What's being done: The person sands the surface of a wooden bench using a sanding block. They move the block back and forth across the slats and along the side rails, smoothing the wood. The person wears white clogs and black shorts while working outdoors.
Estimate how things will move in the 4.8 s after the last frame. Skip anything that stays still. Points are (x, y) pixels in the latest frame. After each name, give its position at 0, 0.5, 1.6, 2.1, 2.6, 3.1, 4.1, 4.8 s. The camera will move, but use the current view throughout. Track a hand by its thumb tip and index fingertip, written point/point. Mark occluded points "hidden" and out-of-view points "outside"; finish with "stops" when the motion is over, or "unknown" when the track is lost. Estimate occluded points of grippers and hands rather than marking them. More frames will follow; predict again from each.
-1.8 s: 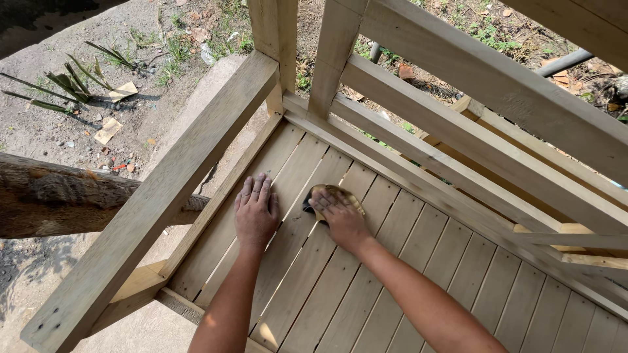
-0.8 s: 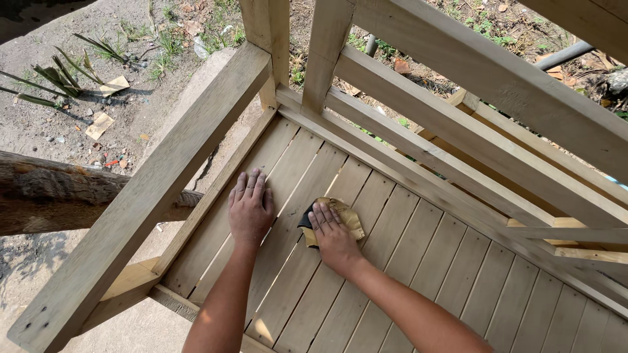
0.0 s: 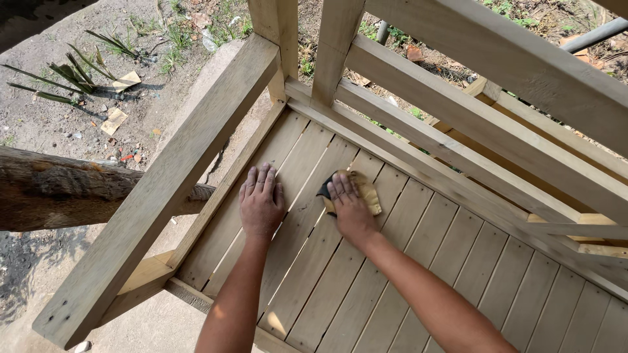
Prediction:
folded tan and black sandpaper: (351, 193) (313, 234) (324, 205) (319, 261) (336, 247) (346, 226) (387, 161) (350, 136)
left hand: (279, 185)/(272, 168) (279, 185)/(272, 168) (283, 182)/(276, 164) (285, 183)/(279, 167) (290, 179)/(284, 163) (293, 178)/(286, 161) (303, 183)/(297, 168) (305, 182)/(299, 166)
right hand: (337, 213)/(329, 186) (311, 238)/(294, 217) (311, 222)/(300, 197) (313, 282)/(295, 253) (329, 259)/(316, 232) (333, 246)/(322, 218) (370, 168)/(377, 137) (341, 154)/(340, 125)

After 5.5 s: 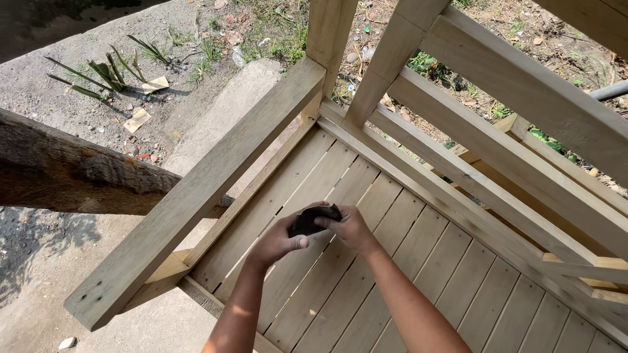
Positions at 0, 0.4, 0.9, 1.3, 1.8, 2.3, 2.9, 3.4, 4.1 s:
folded tan and black sandpaper: (315, 219) (237, 209) (252, 202) (300, 147) (298, 151) (286, 160) (230, 222) (236, 220) (256, 198)
left hand: (312, 241)/(325, 206) (248, 213)/(231, 186) (263, 203)/(256, 181) (296, 153)/(297, 132) (298, 157)/(295, 138) (287, 164)/(284, 151) (238, 205)/(235, 200) (246, 209)/(243, 198) (254, 196)/(256, 201)
right hand: (315, 221)/(314, 217) (316, 208)/(326, 178) (319, 210)/(328, 181) (320, 211)/(328, 182) (321, 210)/(329, 181) (322, 209)/(330, 180) (325, 198)/(331, 169) stops

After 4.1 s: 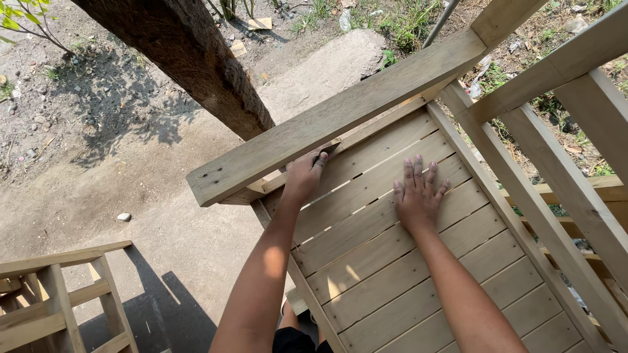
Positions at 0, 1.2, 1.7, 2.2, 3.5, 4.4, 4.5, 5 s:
folded tan and black sandpaper: (325, 154) (342, 156) (387, 148) (413, 139) (410, 141) (380, 160) (401, 147) (408, 138)
left hand: (326, 150)/(323, 157) (339, 168)/(354, 143) (379, 154)/(392, 136) (410, 142)/(424, 127) (397, 146)/(414, 129) (371, 162)/(387, 144) (395, 149)/(411, 131) (404, 141)/(420, 123)
right hand: (394, 180)/(407, 155) (394, 183)/(408, 159) (397, 190)/(414, 168) (393, 192)/(414, 170) (391, 198)/(411, 177) (392, 197)/(413, 176) (393, 198)/(413, 176) (394, 193)/(416, 171)

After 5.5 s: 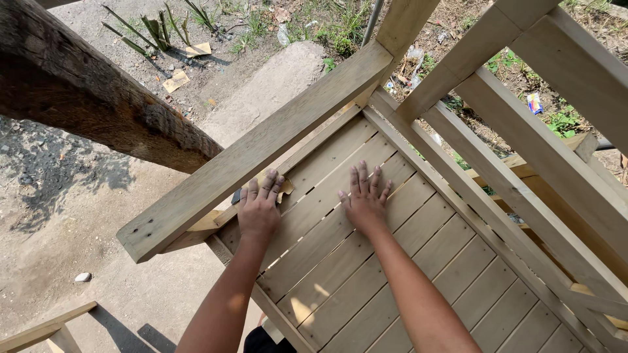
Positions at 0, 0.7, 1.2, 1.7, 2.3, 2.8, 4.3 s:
folded tan and black sandpaper: (269, 190) (286, 188) (377, 111) (324, 156) (338, 147) (332, 150) (266, 197)
left hand: (274, 192)/(282, 169) (286, 198)/(286, 191) (258, 228)/(260, 218) (258, 224)/(257, 218) (258, 224)/(258, 217) (264, 235)/(263, 228) (300, 270)/(295, 249)
right hand: (340, 193)/(355, 166) (332, 222)/(344, 161) (357, 127)/(350, 106) (321, 171)/(305, 149) (314, 160)/(310, 136) (307, 163)/(309, 139) (272, 224)/(246, 209)

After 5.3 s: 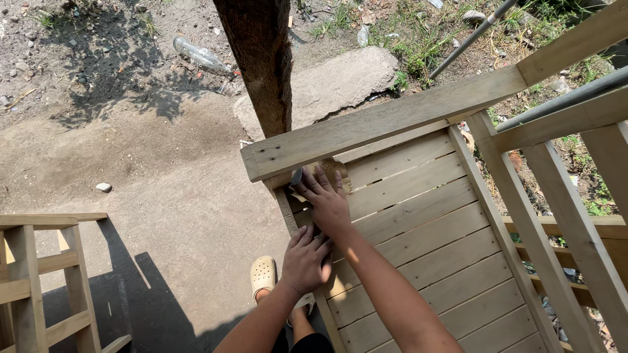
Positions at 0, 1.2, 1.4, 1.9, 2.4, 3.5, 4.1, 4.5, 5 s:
folded tan and black sandpaper: (323, 177) (329, 182) (357, 165) (330, 178) (360, 171) (332, 176) (379, 163) (384, 161) (392, 159)
right hand: (322, 199)/(301, 179) (318, 192)/(304, 172) (331, 186)/(315, 166) (309, 194)/(298, 174) (336, 183)/(328, 159) (317, 185)/(308, 175) (351, 170)/(340, 161) (352, 170)/(344, 161) (361, 165)/(352, 156)

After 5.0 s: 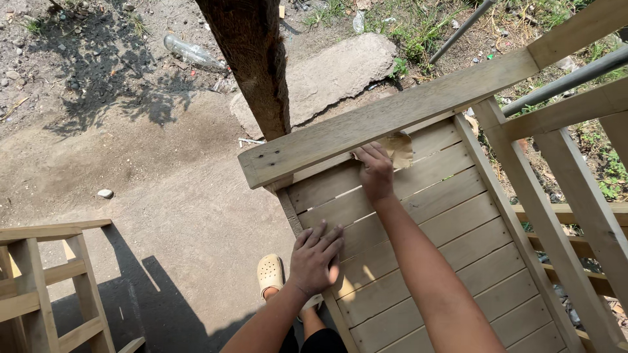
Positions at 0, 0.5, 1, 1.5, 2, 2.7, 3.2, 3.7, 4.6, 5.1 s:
folded tan and black sandpaper: (390, 151) (384, 153) (413, 142) (350, 166) (338, 169) (439, 142) (437, 144) (444, 136) (335, 177) (390, 154)
left hand: (335, 256)/(341, 240) (335, 258)/(341, 242) (336, 256)/(342, 241) (336, 256)/(342, 241) (337, 253)/(339, 237) (325, 242)/(340, 215) (326, 245)/(340, 217) (326, 245)/(340, 219) (321, 245)/(327, 229) (329, 242)/(344, 217)
right hand: (358, 159)/(348, 149) (357, 159)/(348, 149) (390, 146)/(383, 136) (340, 186)/(324, 168) (314, 186)/(310, 169) (413, 138)/(421, 126) (405, 142)/(408, 141) (416, 137)/(421, 140) (308, 180)/(309, 178) (366, 152)/(373, 152)

